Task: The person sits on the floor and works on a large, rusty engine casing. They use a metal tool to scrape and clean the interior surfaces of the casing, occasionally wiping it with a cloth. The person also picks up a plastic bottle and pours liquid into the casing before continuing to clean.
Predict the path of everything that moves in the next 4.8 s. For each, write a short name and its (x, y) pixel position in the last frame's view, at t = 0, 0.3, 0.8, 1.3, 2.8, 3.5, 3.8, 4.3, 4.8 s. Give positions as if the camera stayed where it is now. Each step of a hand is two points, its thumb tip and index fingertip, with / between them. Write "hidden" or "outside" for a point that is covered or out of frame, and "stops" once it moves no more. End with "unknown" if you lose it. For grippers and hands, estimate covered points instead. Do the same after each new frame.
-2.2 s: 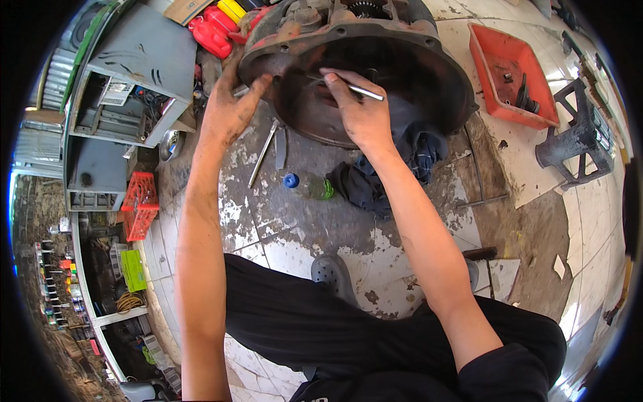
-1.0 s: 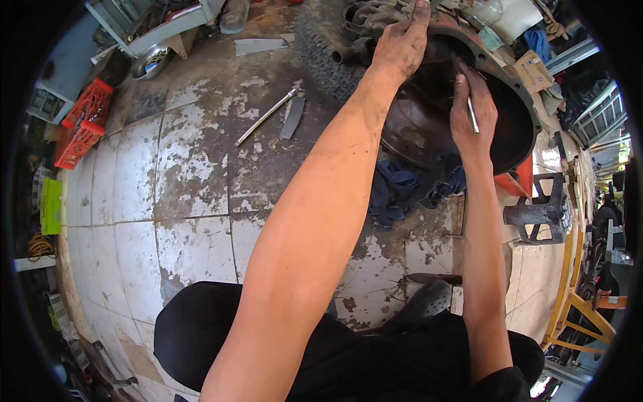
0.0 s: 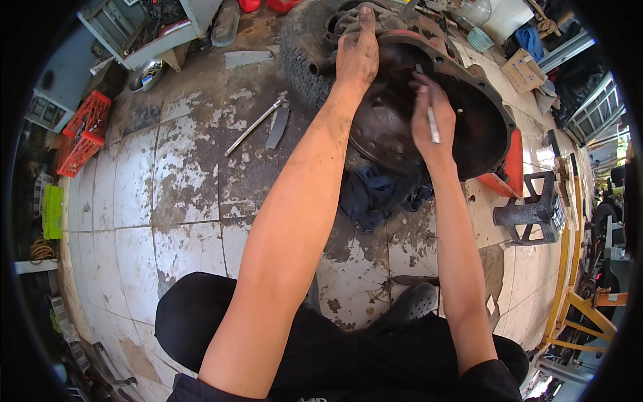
thin metal scraper tool: (429, 111) (434, 112) (421, 123) (427, 127) (438, 127) (441, 121) (456, 131) (452, 155) (440, 162)
left hand: (367, 15)/(373, 61) (363, 14)/(370, 58) (359, 12)/(370, 64) (349, 11)/(360, 60) (350, 16)/(363, 64) (356, 22)/(351, 67) (355, 25)/(352, 65) (287, 47)/(309, 58) (323, 191)/(300, 171)
right hand: (426, 91)/(420, 78) (421, 95)/(417, 84) (417, 99)/(410, 87) (420, 104)/(417, 97) (434, 111)/(425, 109) (437, 106)/(435, 94) (452, 121)/(452, 110) (451, 140)/(447, 134) (441, 148)/(435, 143)

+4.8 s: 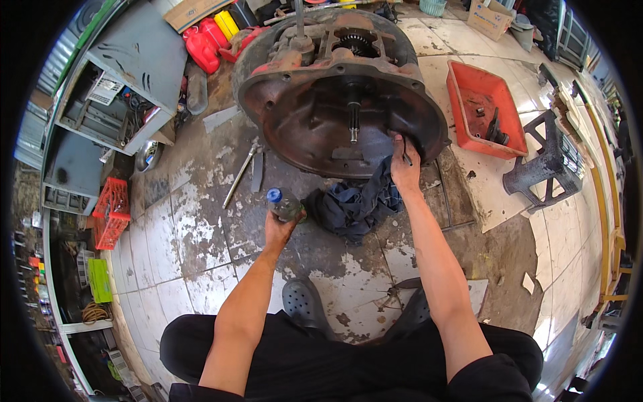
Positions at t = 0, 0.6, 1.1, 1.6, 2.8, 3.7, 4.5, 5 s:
thin metal scraper tool: (405, 151) (405, 151) (400, 153) (400, 152) (393, 129) (396, 110) (394, 111) (378, 106)
clear plastic bottle with blue cap: (285, 208) (328, 146) (328, 121) (331, 125) (262, 201) stops
left hand: (304, 215)/(284, 202) (337, 145)/(312, 130) (335, 100)/(332, 99) (334, 118)/(315, 117) (218, 150)/(213, 141) (265, 59)/(285, 68) (347, 163)/(343, 142) (375, 120)/(369, 116)
right hand: (399, 136)/(394, 134) (399, 137)/(394, 136) (394, 139)/(393, 141) (394, 138)/(393, 137) (380, 115)/(379, 107) (383, 100)/(381, 92) (380, 102)/(379, 92) (365, 93)/(364, 83)

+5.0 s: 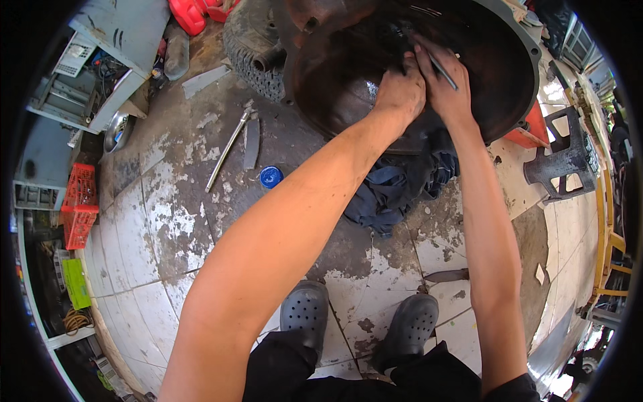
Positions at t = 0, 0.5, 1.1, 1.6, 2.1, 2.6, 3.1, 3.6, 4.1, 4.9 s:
thin metal scraper tool: (438, 66) (452, 62) (456, 63) (442, 64) (458, 71) (457, 77) (459, 75) (444, 75) (451, 78) (447, 70)
left hand: (422, 83)/(408, 79) (422, 70)/(406, 76) (415, 59)/(416, 90) (412, 60)/(412, 87) (417, 63)/(408, 81) (410, 65)/(401, 89) (414, 70)/(406, 92) (400, 98)/(387, 76) (410, 80)/(394, 83) (400, 88)/(385, 75)
right hand: (424, 47)/(422, 36) (440, 45)/(441, 38) (440, 49)/(438, 39) (432, 50)/(428, 42) (443, 54)/(438, 47) (441, 59)/(437, 49) (445, 62)/(444, 54) (430, 58)/(425, 47) (443, 60)/(442, 51) (432, 54)/(426, 47)

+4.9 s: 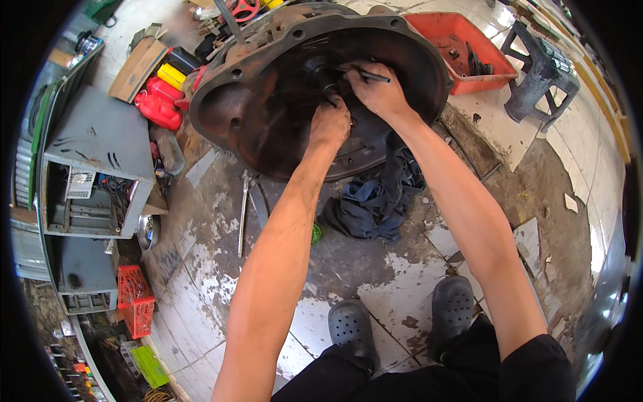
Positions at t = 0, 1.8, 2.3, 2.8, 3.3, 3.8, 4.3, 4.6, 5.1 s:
thin metal scraper tool: (369, 75) (368, 84) (377, 76) (369, 96) (366, 82) (387, 94) (371, 81) (364, 90) (381, 83)
left hand: (346, 110)/(330, 105) (332, 84)/(322, 88) (330, 87)/(322, 86) (328, 91)/(318, 88) (330, 93)/(321, 91) stops
right hand: (347, 71)/(342, 67) (347, 78)/(341, 65) (354, 69)/(347, 65) (355, 90)/(351, 78) (344, 75)/(336, 69) (367, 86)/(364, 81) (357, 73)/(351, 67) (352, 80)/(344, 70) (357, 74)/(352, 65)

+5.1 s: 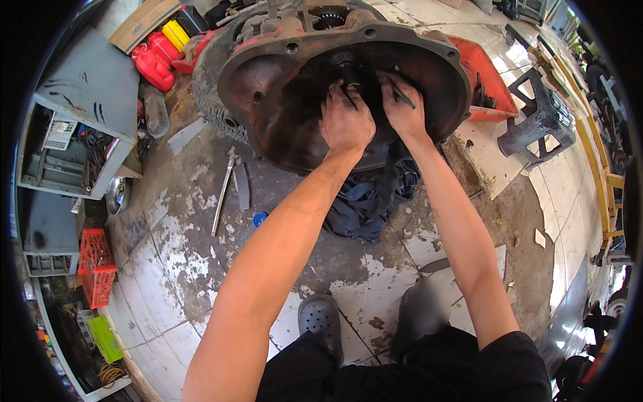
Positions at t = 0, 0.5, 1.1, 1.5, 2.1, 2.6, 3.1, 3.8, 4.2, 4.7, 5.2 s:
thin metal scraper tool: (399, 93) (389, 92) (390, 103) (391, 89) (348, 87) (370, 83) (358, 90) (344, 94) (348, 95) (350, 99) (348, 89)
left hand: (350, 90)/(337, 83) (347, 90)/(335, 83) (350, 90)/(337, 84) (350, 90)/(339, 87) (321, 160)/(326, 139) (316, 150)/(325, 131) (320, 146)/(322, 133) (318, 152)/(323, 140) (321, 152)/(324, 139) (320, 142)/(318, 126) (324, 133)/(309, 105)
right hand: (379, 79)/(375, 69) (377, 82)/(372, 74) (378, 87)/(373, 79) (372, 75)/(364, 68) (338, 75)/(335, 67) (355, 72)/(355, 60) (344, 77)/(341, 70) (337, 84)/(334, 76) (336, 85)/(334, 79) (342, 82)/(340, 76) (342, 78)/(341, 75)

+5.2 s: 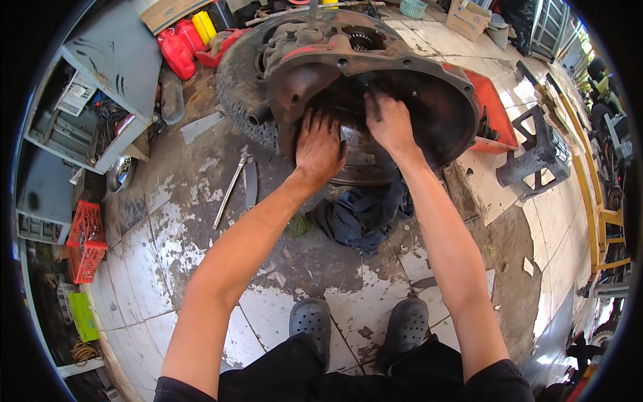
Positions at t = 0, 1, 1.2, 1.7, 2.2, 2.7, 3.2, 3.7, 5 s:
thin metal scraper tool: (375, 107) (364, 121) (365, 118) (372, 157) (383, 140) (407, 158) (408, 174) (407, 175) (380, 145)
left hand: (346, 143)/(336, 115) (337, 151)/(334, 121) (339, 152)/(337, 120) (336, 151)/(338, 123) (335, 160)/(337, 130) (371, 139)/(360, 128) (363, 106)/(361, 116) (369, 107)/(364, 111) (356, 138)/(354, 122)
right hand: (372, 96)/(370, 92) (365, 120)/(361, 113) (362, 112)/(362, 99) (362, 146)/(360, 139) (372, 131)/(371, 116) (398, 150)/(399, 138) (394, 160)/(391, 146) (395, 162)/(396, 149) (371, 134)/(366, 119)

